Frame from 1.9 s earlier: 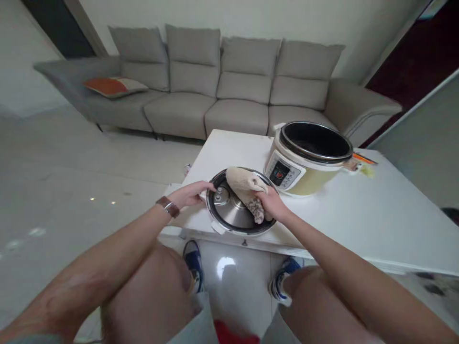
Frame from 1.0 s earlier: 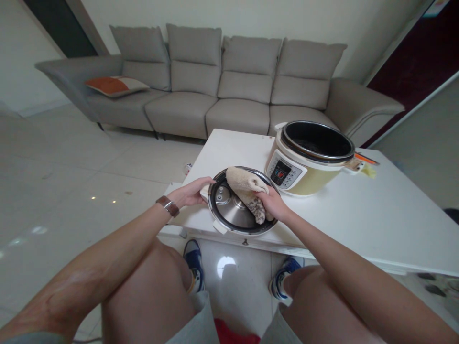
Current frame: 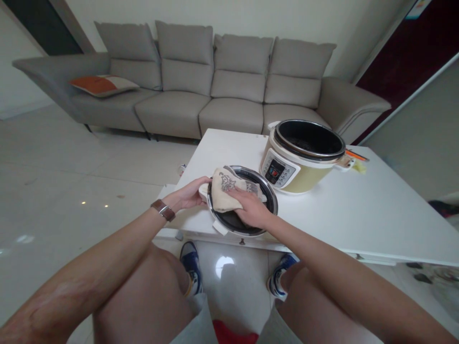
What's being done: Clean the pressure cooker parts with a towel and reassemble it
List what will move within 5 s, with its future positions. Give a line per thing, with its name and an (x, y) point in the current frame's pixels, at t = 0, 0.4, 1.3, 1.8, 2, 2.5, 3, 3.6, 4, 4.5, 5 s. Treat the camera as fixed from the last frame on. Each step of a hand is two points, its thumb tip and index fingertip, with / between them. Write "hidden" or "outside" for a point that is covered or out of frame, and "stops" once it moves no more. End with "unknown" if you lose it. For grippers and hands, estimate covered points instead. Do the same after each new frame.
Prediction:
beige patterned towel: (230, 189) (240, 207) (232, 194) (247, 185) (246, 185) (243, 187) (242, 187) (242, 187) (242, 187) (230, 205) (274, 168)
left hand: (215, 183)/(217, 185) (213, 183)/(214, 184) (214, 181)/(215, 185) (216, 189)/(216, 187) (215, 194)/(215, 188) (217, 194)/(211, 184) (214, 192)/(213, 176) (215, 190)/(217, 191) (217, 188)/(219, 187) (213, 180)/(214, 183) (213, 179)/(214, 182)
right hand: (235, 207)/(224, 191) (253, 206)/(244, 206) (244, 208)/(227, 196) (256, 186)/(248, 181) (254, 187)/(247, 181) (250, 190)/(242, 183) (250, 192)/(241, 185) (250, 193)/(241, 187) (251, 193)/(241, 186) (237, 223)/(221, 215) (288, 169)/(281, 162)

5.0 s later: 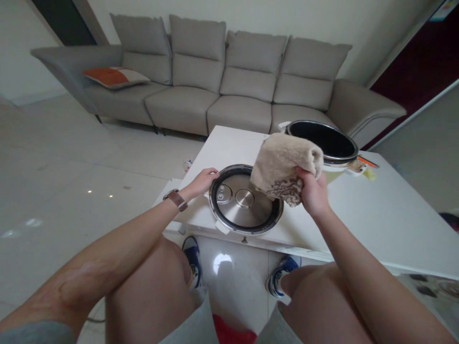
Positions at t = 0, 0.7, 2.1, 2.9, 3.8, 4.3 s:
beige patterned towel: (284, 168) (250, 211) (259, 200) (255, 190) (267, 179) (235, 190)
right hand: (298, 169)/(291, 162) (269, 212)/(256, 213) (272, 195)/(264, 194) (270, 201)/(259, 193) (269, 182)/(265, 174) (240, 208)/(230, 200)

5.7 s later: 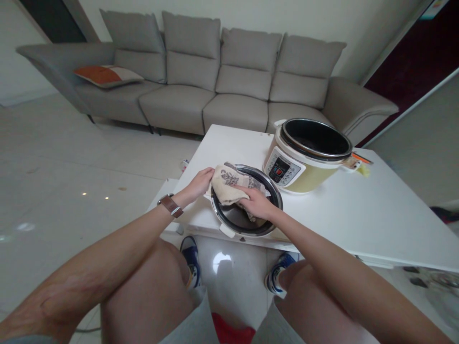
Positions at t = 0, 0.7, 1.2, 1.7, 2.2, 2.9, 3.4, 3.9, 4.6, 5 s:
beige patterned towel: (232, 185) (246, 207) (269, 167) (245, 212) (240, 207) (238, 212) (281, 181) (248, 192) (262, 191) (267, 173)
right hand: (238, 198)/(228, 189) (256, 204)/(250, 207) (274, 183)/(268, 178) (258, 216)/(252, 221) (251, 211)/(240, 208) (247, 219)/(234, 218) (292, 174)/(287, 173) (262, 206)/(255, 201) (275, 190)/(270, 191) (268, 178)/(266, 171)

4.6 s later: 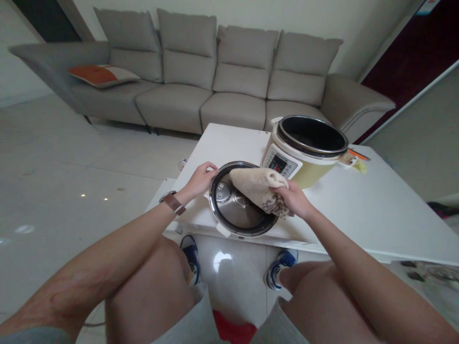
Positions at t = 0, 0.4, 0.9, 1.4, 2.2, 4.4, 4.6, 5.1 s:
beige patterned towel: (260, 188) (264, 170) (226, 184) (237, 213) (251, 185) (277, 181) stops
round pressure cooker lid: (244, 199) (244, 199) (244, 199) (243, 199) (243, 198) (234, 197) (237, 197) (238, 197)
left hand: (220, 171)/(219, 172) (217, 167)/(218, 173) (210, 163)/(213, 172) (215, 169)/(216, 172) (220, 173)/(217, 173) (215, 175)/(215, 182) (216, 175)/(217, 180) (217, 172)/(217, 173)
right hand: (272, 187)/(268, 188) (266, 176)/(264, 169) (235, 199)/(221, 190) (253, 212)/(245, 216) (264, 195)/(254, 190) (291, 174)/(290, 170) (292, 171)/(287, 168) (292, 167)/(282, 165)

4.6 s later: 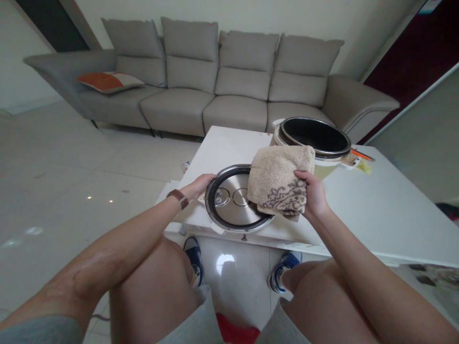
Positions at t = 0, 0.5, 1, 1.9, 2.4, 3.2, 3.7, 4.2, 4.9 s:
beige patterned towel: (280, 181) (279, 179) (266, 184) (222, 155) (254, 181) (211, 138) (240, 177) (244, 181) (255, 186)
left hand: (219, 177)/(220, 182) (220, 174)/(220, 175) (230, 161)/(251, 178) (219, 156)/(224, 156) (257, 197)/(264, 191) (210, 144)/(210, 138) (249, 189)/(255, 182) (238, 174)/(241, 176) (265, 197)/(271, 188)

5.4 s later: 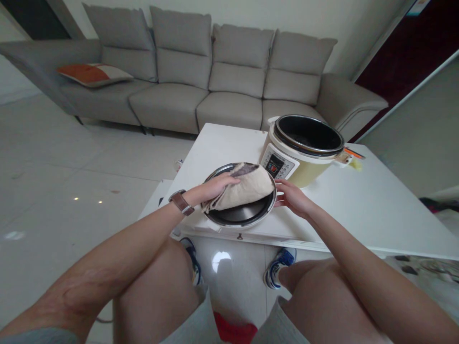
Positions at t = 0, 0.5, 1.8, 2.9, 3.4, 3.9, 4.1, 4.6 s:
beige patterned towel: (242, 187) (234, 169) (225, 164) hidden (222, 176) (225, 181) (206, 156) (230, 177)
left hand: (240, 180)/(246, 180) (232, 171)/(237, 164) (218, 163)/(224, 161) unknown

